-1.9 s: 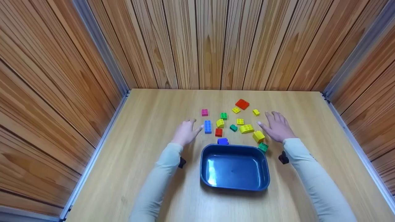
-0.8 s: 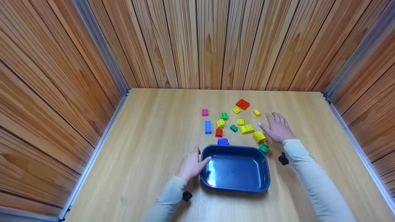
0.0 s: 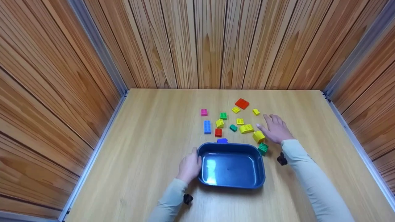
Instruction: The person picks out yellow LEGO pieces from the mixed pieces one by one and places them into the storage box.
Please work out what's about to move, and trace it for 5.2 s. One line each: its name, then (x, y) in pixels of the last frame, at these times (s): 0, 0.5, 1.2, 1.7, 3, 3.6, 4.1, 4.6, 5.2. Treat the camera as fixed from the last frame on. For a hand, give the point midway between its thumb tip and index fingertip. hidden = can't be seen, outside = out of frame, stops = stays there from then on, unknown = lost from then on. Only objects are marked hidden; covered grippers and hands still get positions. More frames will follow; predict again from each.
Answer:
tall yellow LEGO brick: (259, 136) (259, 136) (257, 134) (262, 134) (248, 127) (230, 137) (214, 156) (209, 168) (210, 172)
right hand: (263, 120) (258, 127) (259, 136) (262, 135) (246, 129) (229, 139) (214, 160) (210, 172) (210, 175)

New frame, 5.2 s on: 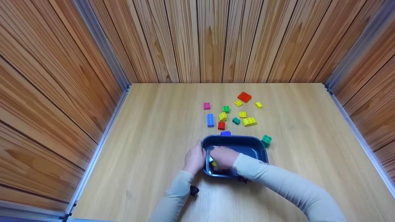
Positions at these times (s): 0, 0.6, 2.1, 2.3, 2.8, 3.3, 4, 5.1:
right hand: (214, 166) (215, 167) (230, 137) (235, 129) (251, 113) (264, 101) (264, 101) (258, 106)

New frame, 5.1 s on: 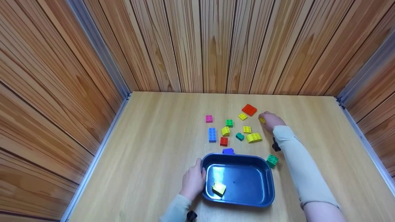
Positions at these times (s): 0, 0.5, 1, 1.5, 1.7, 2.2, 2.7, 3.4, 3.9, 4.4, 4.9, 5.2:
small yellow LEGO brick: (262, 120) (265, 120) (267, 116) (265, 113) (257, 120) (244, 134) (234, 150) (219, 171) stops
right hand: (264, 121) (267, 120) (267, 116) (262, 114) (254, 122) (242, 137) (230, 154) (217, 175) stops

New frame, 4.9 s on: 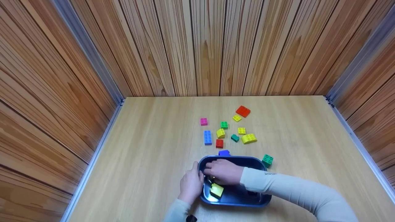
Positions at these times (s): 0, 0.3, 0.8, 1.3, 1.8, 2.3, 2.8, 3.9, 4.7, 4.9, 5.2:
right hand: (210, 179) (212, 177) (213, 159) (221, 137) (231, 122) (238, 117) (237, 119) (238, 121) (242, 118) (243, 118) (244, 120)

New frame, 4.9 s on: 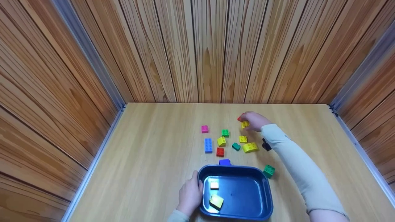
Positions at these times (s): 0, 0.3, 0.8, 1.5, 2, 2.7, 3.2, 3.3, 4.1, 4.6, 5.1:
flat square yellow LEGO piece: (245, 125) (246, 126) (244, 130) (242, 147) (241, 161) (236, 183) (237, 189) (237, 190) (240, 200) stops
right hand: (244, 126) (245, 129) (244, 133) (242, 150) (240, 165) (235, 187) (235, 193) (235, 195) (240, 203) (239, 204) (237, 201)

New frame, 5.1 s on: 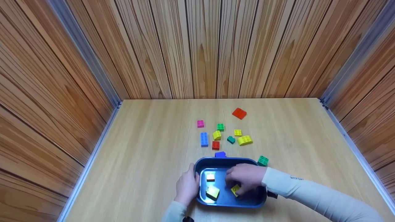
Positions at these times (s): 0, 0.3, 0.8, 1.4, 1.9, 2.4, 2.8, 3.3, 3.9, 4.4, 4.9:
right hand: (233, 191) (232, 188) (227, 178) (223, 160) (222, 144) (219, 133) (219, 129) (217, 130) (216, 135) stops

